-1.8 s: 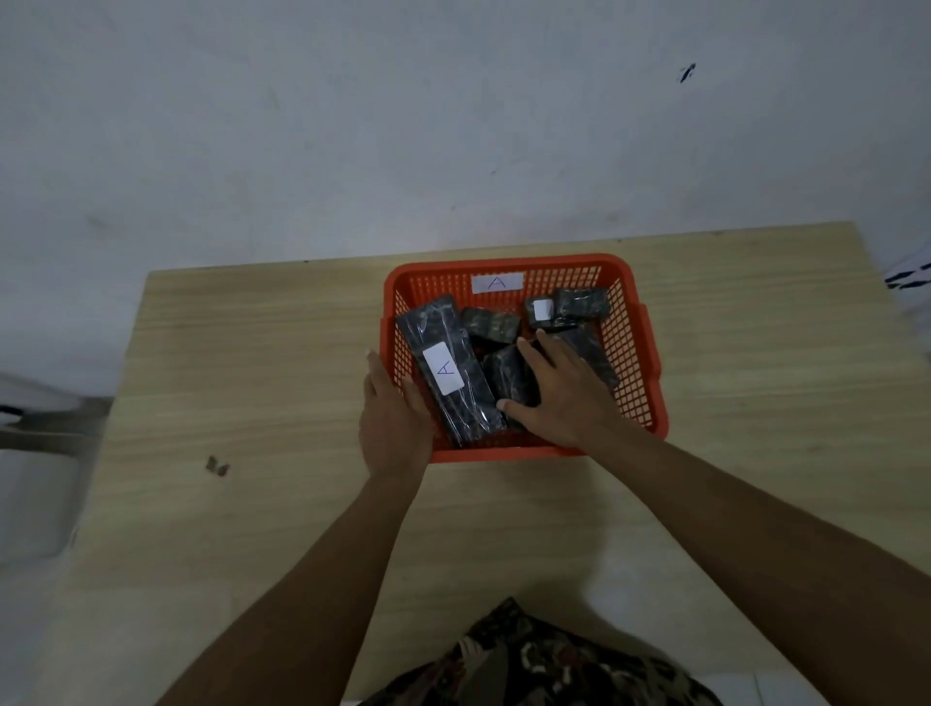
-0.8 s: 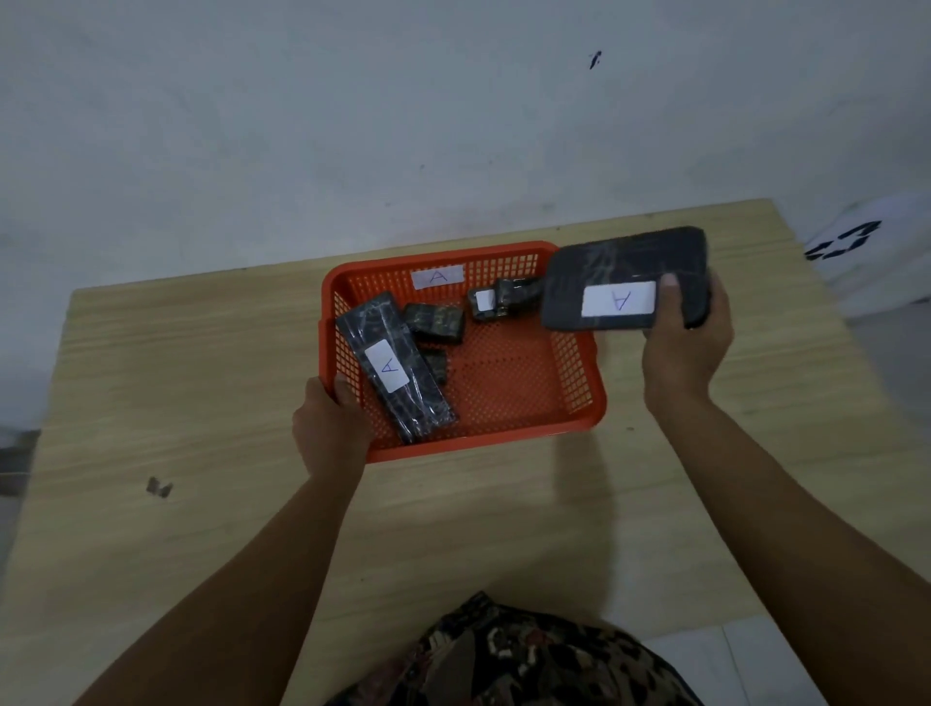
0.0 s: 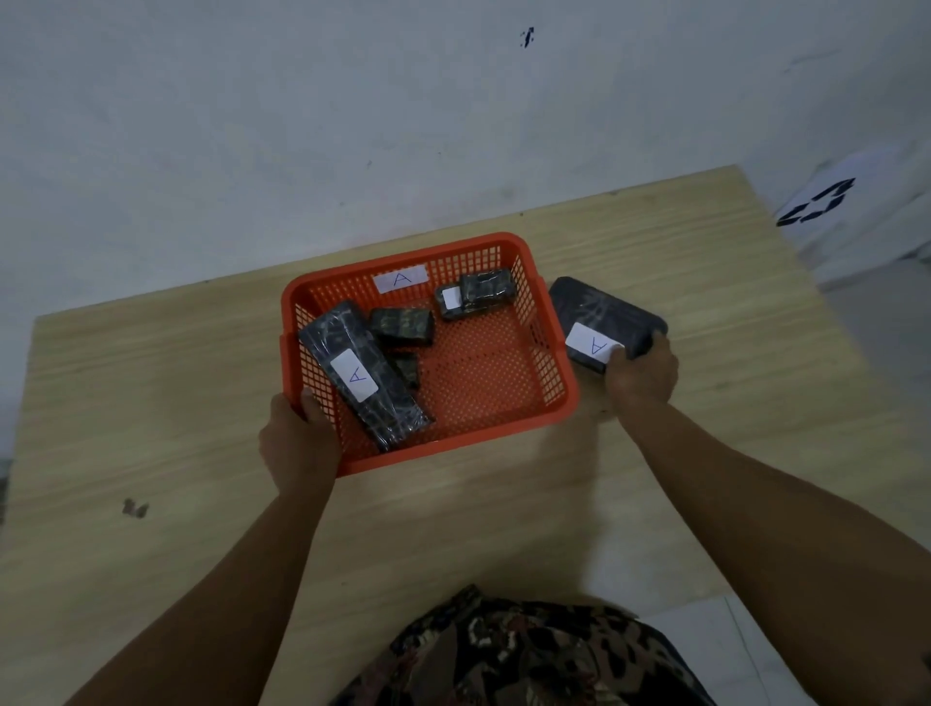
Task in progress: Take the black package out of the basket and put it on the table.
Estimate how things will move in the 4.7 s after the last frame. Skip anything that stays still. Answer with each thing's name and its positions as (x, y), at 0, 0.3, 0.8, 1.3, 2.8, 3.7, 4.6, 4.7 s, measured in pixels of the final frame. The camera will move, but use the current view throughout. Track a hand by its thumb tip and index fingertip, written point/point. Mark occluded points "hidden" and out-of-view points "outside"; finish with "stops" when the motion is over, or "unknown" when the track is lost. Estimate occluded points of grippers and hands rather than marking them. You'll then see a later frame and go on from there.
orange plastic basket: (428, 352) (426, 352) (429, 356) (431, 356) (440, 359) stops
small black package with large label: (487, 285) (487, 285) (489, 294) (550, 221) (555, 245) stops
small black package with small label: (402, 325) (402, 325) (402, 325) (402, 325) (405, 328) (409, 222) (427, 245) (428, 245)
left hand: (302, 390)/(298, 411) (302, 392)/(298, 414) (304, 391)/(300, 415) (305, 390)/(302, 414) (333, 283)/(318, 266) (342, 265)/(339, 273) stops
right hand: (618, 347)/(655, 333) (542, 276)/(548, 251) (485, 299)/(459, 272) (552, 231)/(565, 211) (416, 347)/(401, 304) (405, 239)/(408, 204) (430, 239)/(436, 229) (434, 238)/(435, 228)

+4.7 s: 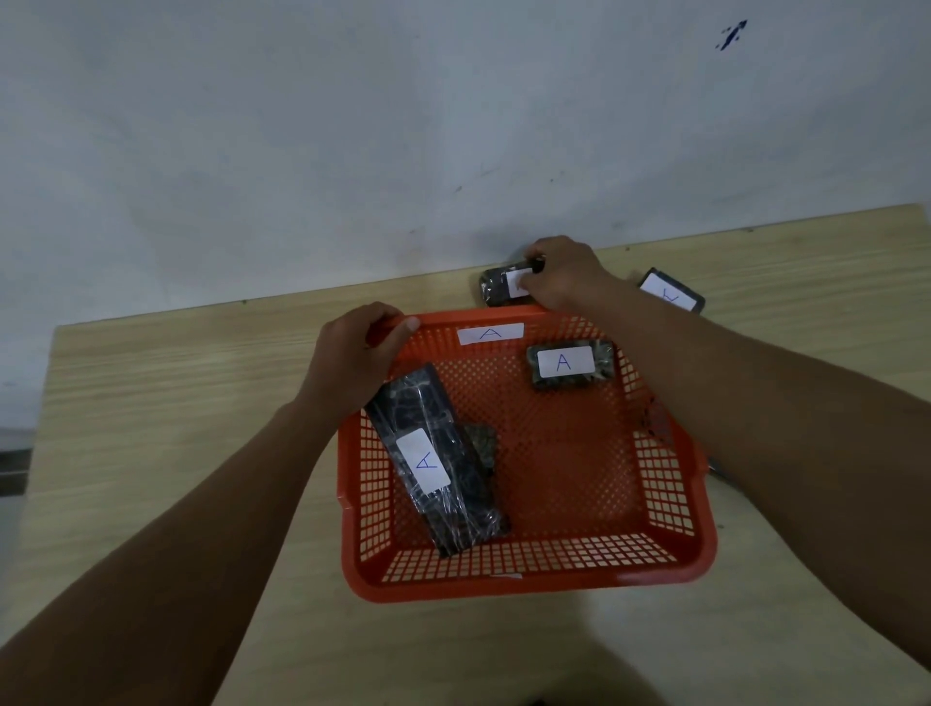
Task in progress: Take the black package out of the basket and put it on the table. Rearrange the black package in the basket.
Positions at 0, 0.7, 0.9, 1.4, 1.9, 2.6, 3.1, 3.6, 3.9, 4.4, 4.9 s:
long black package: (436, 459) (439, 463) (439, 460) (575, 451) (567, 510) (555, 509) (560, 512) (548, 486) (546, 459) (580, 497) (583, 514)
small dark mottled package: (482, 447) (482, 447) (482, 447) (482, 447) (482, 447) (444, 441) (452, 440) stops
left hand: (413, 321)/(407, 322) (360, 360)/(356, 346) (353, 393)/(373, 391) (350, 404)/(365, 411) (349, 405)/(364, 412) (351, 406)/(371, 429) (350, 406)/(368, 426) (349, 406)/(368, 426) (352, 406)/(367, 418) (362, 405)/(375, 414) (362, 409)/(375, 413)
right hand: (521, 277)/(521, 262) (418, 437)/(425, 397) (433, 432)/(434, 395) (539, 434)/(508, 391) (537, 488)/(504, 469) (450, 472)/(436, 443) (488, 513)/(462, 470) (490, 444)/(479, 421) (564, 392)/(553, 327) (593, 473)/(615, 420) (598, 502)/(610, 449)

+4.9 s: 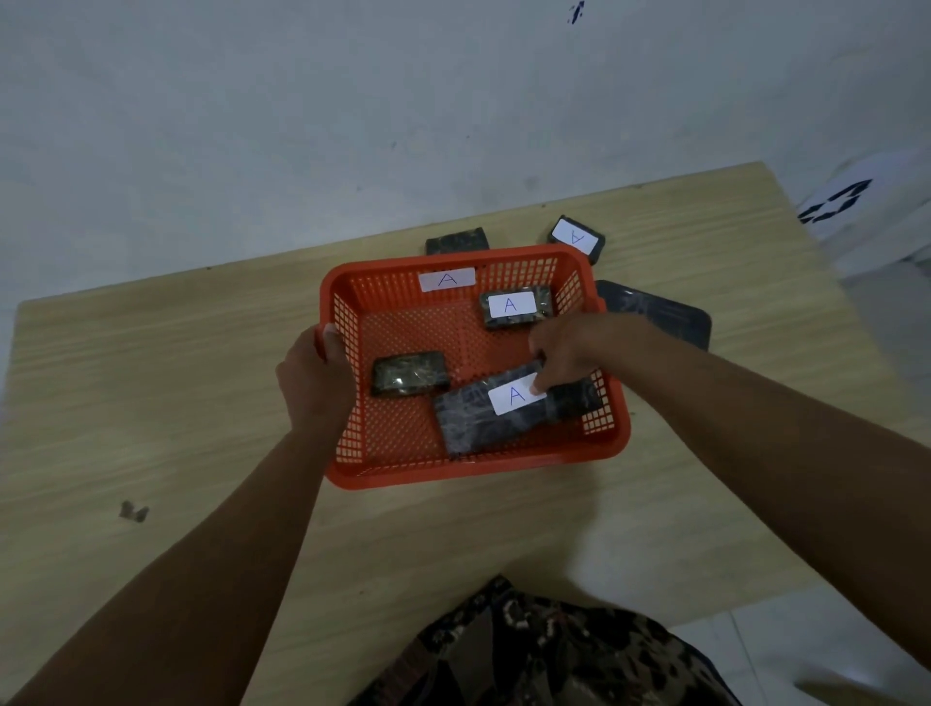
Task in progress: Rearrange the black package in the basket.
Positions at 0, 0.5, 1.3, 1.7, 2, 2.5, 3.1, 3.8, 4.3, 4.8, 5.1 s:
small dark mottled package: (516, 306) (516, 306) (516, 306) (516, 306) (516, 306) (516, 306) (516, 306) (495, 313) (416, 331) (370, 338) (373, 340)
small dark mottled package: (410, 373) (411, 376) (410, 338) (397, 392) (389, 366) (384, 421) stops
right hand: (527, 389)/(536, 355) (429, 383)/(435, 368) (406, 342)/(394, 318) (391, 381)/(371, 369) (390, 363)/(382, 339) (370, 416)/(367, 376) (374, 401)/(375, 382) (501, 338)/(484, 304) (412, 319)/(422, 304) (381, 331)/(386, 318) (383, 335)/(384, 326)

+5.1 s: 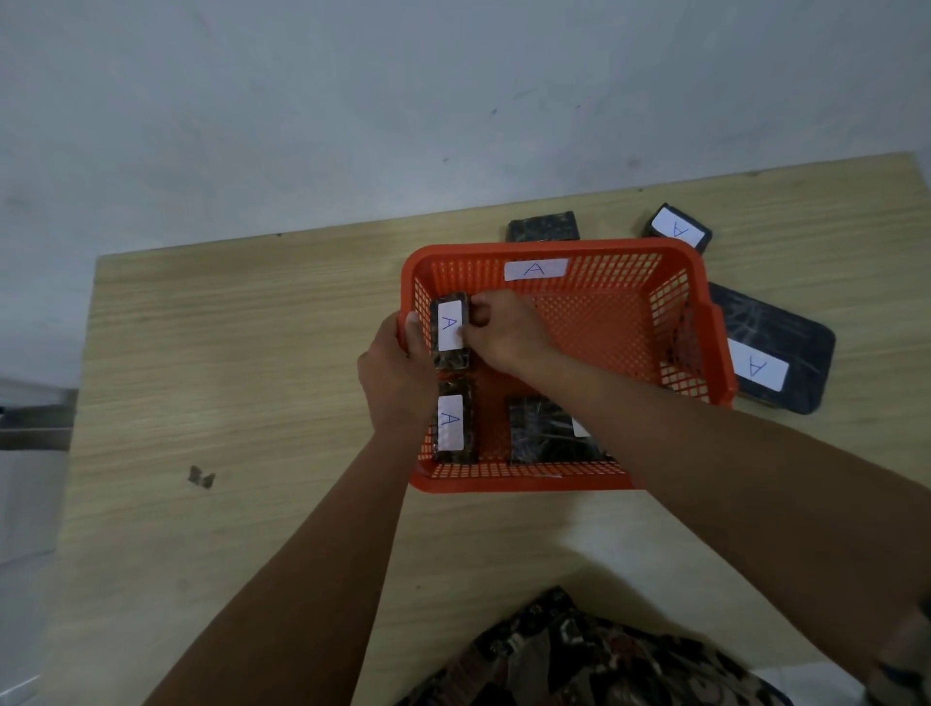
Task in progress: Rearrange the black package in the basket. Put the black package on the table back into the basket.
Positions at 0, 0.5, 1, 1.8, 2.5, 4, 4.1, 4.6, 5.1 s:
orange plastic basket: (564, 365) (563, 364) (566, 366) (571, 368) (573, 364) (572, 364) (571, 364) (573, 362) (584, 360)
small black package with large label: (678, 230) (678, 230) (678, 230) (678, 230) (678, 230) hidden hidden (649, 163) (535, 342)
small black package with small label: (543, 229) (530, 227) (522, 187) (518, 302) (490, 320) (509, 323) stops
left hand: (406, 313)/(420, 328) (407, 312)/(423, 330) (408, 313)/(421, 326) (411, 321)/(423, 337) (414, 321)/(428, 339) (421, 321)/(426, 332) stops
right hand: (459, 324)/(460, 313) (518, 230)/(543, 219) (519, 173)/(524, 183) (495, 329)/(534, 299) (486, 310)/(495, 320) (649, 222)/(672, 213) (643, 228)/(659, 227) (636, 183)/(664, 147) (534, 321)/(531, 320)

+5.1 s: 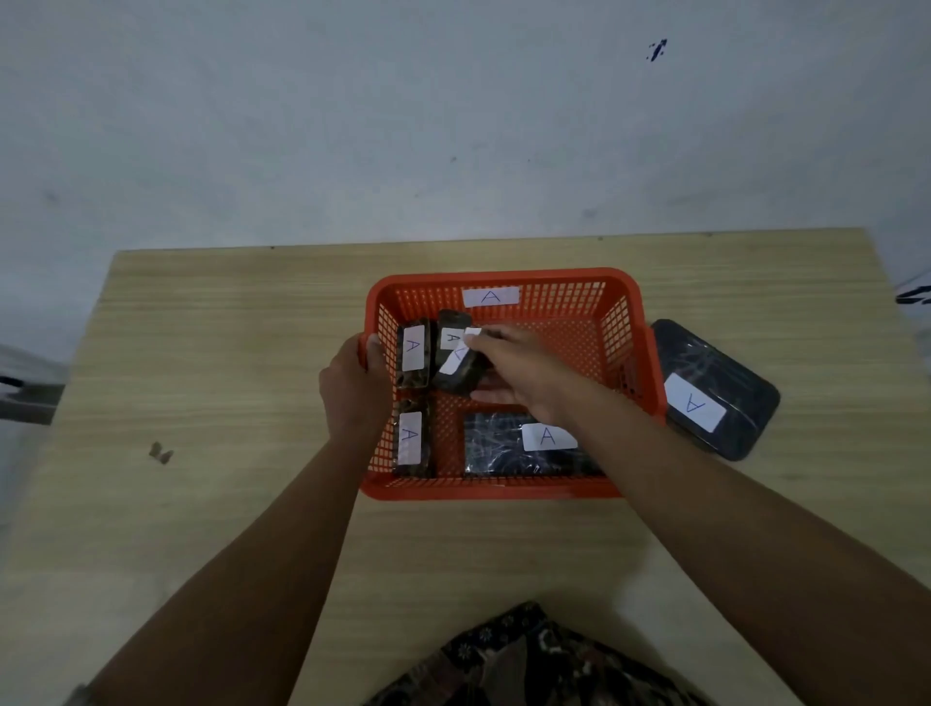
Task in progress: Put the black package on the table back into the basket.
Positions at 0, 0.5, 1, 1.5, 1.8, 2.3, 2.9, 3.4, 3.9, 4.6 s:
orange plastic basket: (514, 383) (513, 384) (512, 385) (507, 391) (507, 391) (507, 391) (507, 391) (507, 391) (495, 401) (490, 405)
wide flat black package: (713, 389) (713, 389) (713, 389) (713, 389) (713, 389) (713, 389) (713, 389) (728, 385) (693, 391) (722, 224)
small black package with large label: (464, 360) (491, 373) (452, 404) (445, 407) (445, 423) (455, 435) (456, 441) stops
left hand: (367, 336)/(379, 347) (368, 336)/(380, 349) (372, 338)/(370, 330) (453, 447)/(449, 369) (439, 456)/(449, 402) (462, 472)/(452, 436) (455, 471)/(454, 432) (628, 347)/(627, 305) (629, 288)/(621, 265) (518, 272)/(508, 274)
right hand: (463, 340)/(464, 340) (488, 370)/(500, 348) (452, 397)/(448, 356) (454, 410)/(457, 379) (490, 474)/(485, 400) (506, 467)/(500, 403) (508, 448)/(499, 401) (686, 352)/(686, 340) (681, 378)/(703, 358) (725, 197)/(797, 167)

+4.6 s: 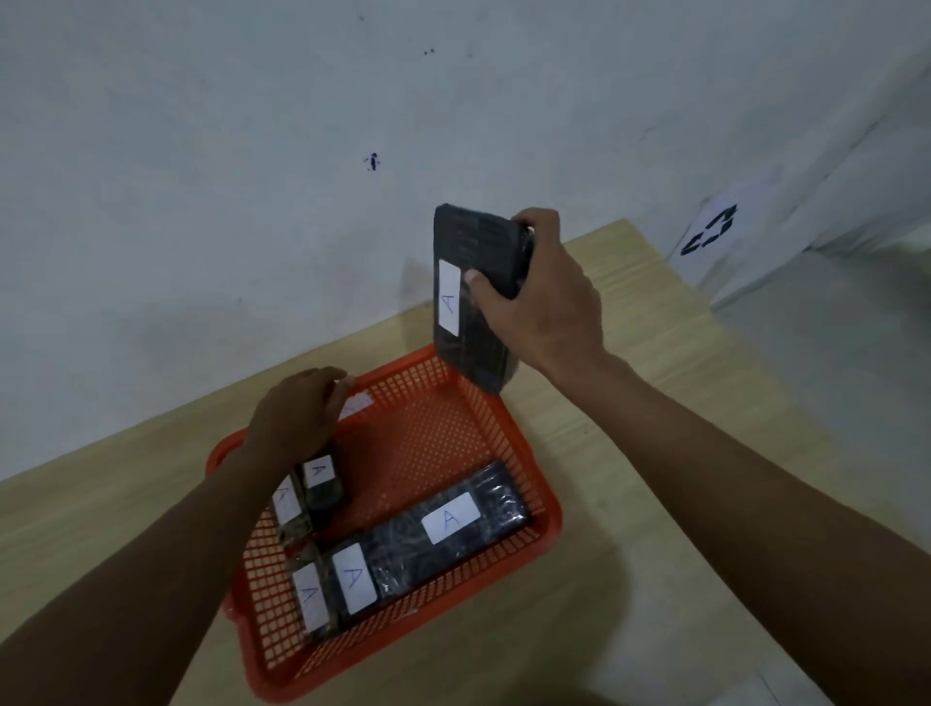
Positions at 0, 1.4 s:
wide flat black package: (479, 297) (400, 448)
left hand: (349, 379)/(344, 379) (333, 392)/(321, 406)
right hand: (471, 273)/(514, 230) (394, 467)/(399, 402)

